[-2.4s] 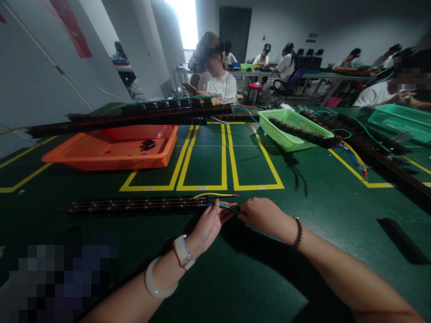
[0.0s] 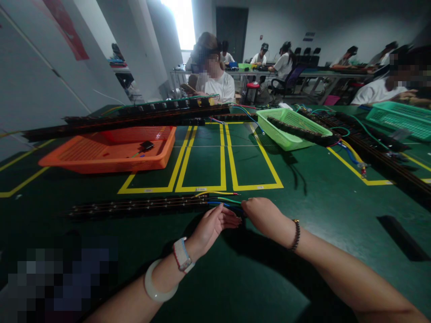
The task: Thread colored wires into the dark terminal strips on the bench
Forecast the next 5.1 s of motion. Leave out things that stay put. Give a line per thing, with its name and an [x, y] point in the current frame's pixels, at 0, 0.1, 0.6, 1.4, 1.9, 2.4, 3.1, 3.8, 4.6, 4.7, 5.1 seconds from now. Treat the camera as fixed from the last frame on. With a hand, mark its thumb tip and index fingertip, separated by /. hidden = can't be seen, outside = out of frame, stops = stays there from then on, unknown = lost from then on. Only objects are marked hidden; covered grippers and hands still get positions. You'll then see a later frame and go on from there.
left hand: [224, 204]/[234, 214] [225, 205]/[233, 215] [225, 205]/[232, 215] [226, 206]/[234, 213] [218, 201]/[225, 201] [218, 201]/[225, 201] [220, 203]/[225, 204] [220, 200]/[232, 196] [221, 201]/[228, 202] [222, 202]/[227, 203] [221, 202]/[224, 204]
right hand: [251, 210]/[247, 213] [250, 211]/[247, 215] [241, 188]/[238, 189] [226, 205]/[227, 207] [227, 210]/[217, 202] [226, 204]/[225, 204] [225, 214]/[224, 213] [224, 216]/[226, 219] [231, 210]/[226, 207] [230, 209]/[226, 205] [228, 213]/[222, 206]

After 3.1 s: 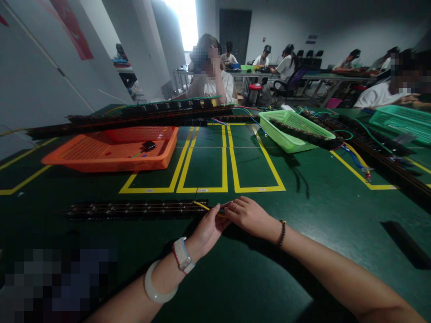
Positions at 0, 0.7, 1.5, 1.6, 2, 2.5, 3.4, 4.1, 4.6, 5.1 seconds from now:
left hand: [222, 205]/[227, 206] [222, 202]/[234, 198] [223, 203]/[230, 204] [224, 204]/[229, 206] [223, 204]/[226, 206] [223, 203]/[229, 205] [223, 204]/[228, 209] [223, 203]/[232, 210] stops
right hand: [227, 217]/[226, 215] [226, 218]/[228, 221] [233, 212]/[228, 209] [232, 211]/[228, 207] [230, 215]/[224, 208] [231, 219]/[228, 214] [236, 219]/[234, 217] [236, 193]/[233, 191] [236, 214]/[244, 213] [241, 207]/[244, 207]

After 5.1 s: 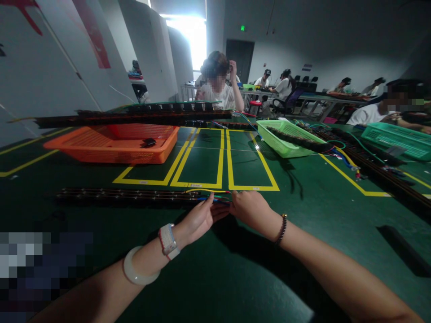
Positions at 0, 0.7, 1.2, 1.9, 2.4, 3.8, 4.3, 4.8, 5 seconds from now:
left hand: [217, 195]/[225, 199] [216, 196]/[223, 201] [216, 196]/[221, 200] [223, 202]/[228, 206] [222, 203]/[228, 210] [216, 195]/[225, 198] [213, 195]/[216, 199] [214, 195]/[223, 196] [214, 193]/[226, 192]
right hand: [233, 201]/[236, 202] [232, 195]/[237, 197] [225, 208]/[229, 202] [237, 201]/[234, 203] [230, 197]/[233, 199] [221, 200]/[221, 200] [218, 208]/[217, 205] [223, 198]/[228, 200] [218, 208]/[219, 211]

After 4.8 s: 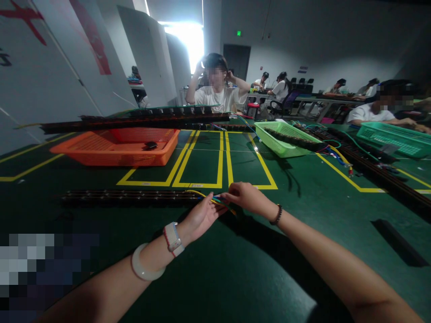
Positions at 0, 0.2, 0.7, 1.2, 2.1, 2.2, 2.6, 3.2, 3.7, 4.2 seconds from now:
right hand: [223, 196]/[229, 198] [220, 206]/[220, 209] [225, 197]/[224, 197] [226, 200]/[222, 195] [226, 212]/[225, 209] [226, 211]/[226, 208] [224, 207]/[224, 205] [227, 192]/[228, 194] [228, 190]/[230, 191] [231, 205]/[230, 202]

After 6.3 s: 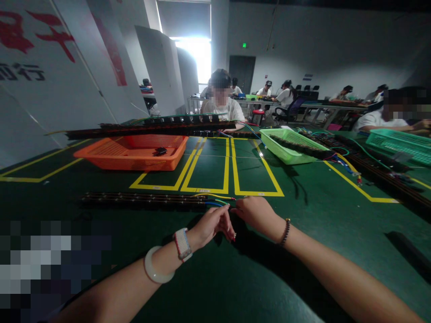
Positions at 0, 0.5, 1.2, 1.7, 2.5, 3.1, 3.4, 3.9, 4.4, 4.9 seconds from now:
dark terminal strip with colored wires: [150, 200] [153, 198] [209, 172] [340, 131] [307, 145] [298, 141] stops
dark terminal strip with long green wire: [172, 121] [172, 121] [172, 121] [172, 121] [172, 121] [172, 121] [172, 121] [175, 121] [175, 118] [169, 112]
left hand: [230, 206]/[230, 226] [244, 233]/[228, 256] [243, 230]/[228, 250] [243, 227]/[231, 247] [241, 223]/[230, 244] [243, 225]/[231, 245] [242, 231]/[228, 249] unknown
right hand: [235, 209]/[240, 210] [202, 213]/[206, 196] [253, 177]/[252, 163] [414, 146]/outside [312, 144]/[323, 144] [236, 122]/[241, 112] [213, 125]/[216, 112] [216, 125]/[214, 115] [215, 118]/[217, 113] [188, 113]/[193, 106]

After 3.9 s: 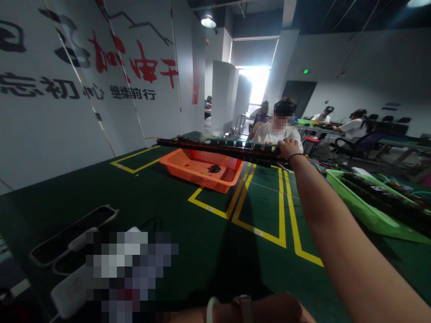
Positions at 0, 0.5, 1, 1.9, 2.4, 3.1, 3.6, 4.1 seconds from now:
dark terminal strip with long green wire: [238, 144] [240, 143] [246, 143] [339, 165] outside [343, 238] [305, 254] [261, 302]
right hand: [279, 156]/[279, 146] [280, 150]/[284, 145] [270, 150]/[273, 141] [379, 169]/[362, 163] outside outside outside [340, 297]/[322, 269]

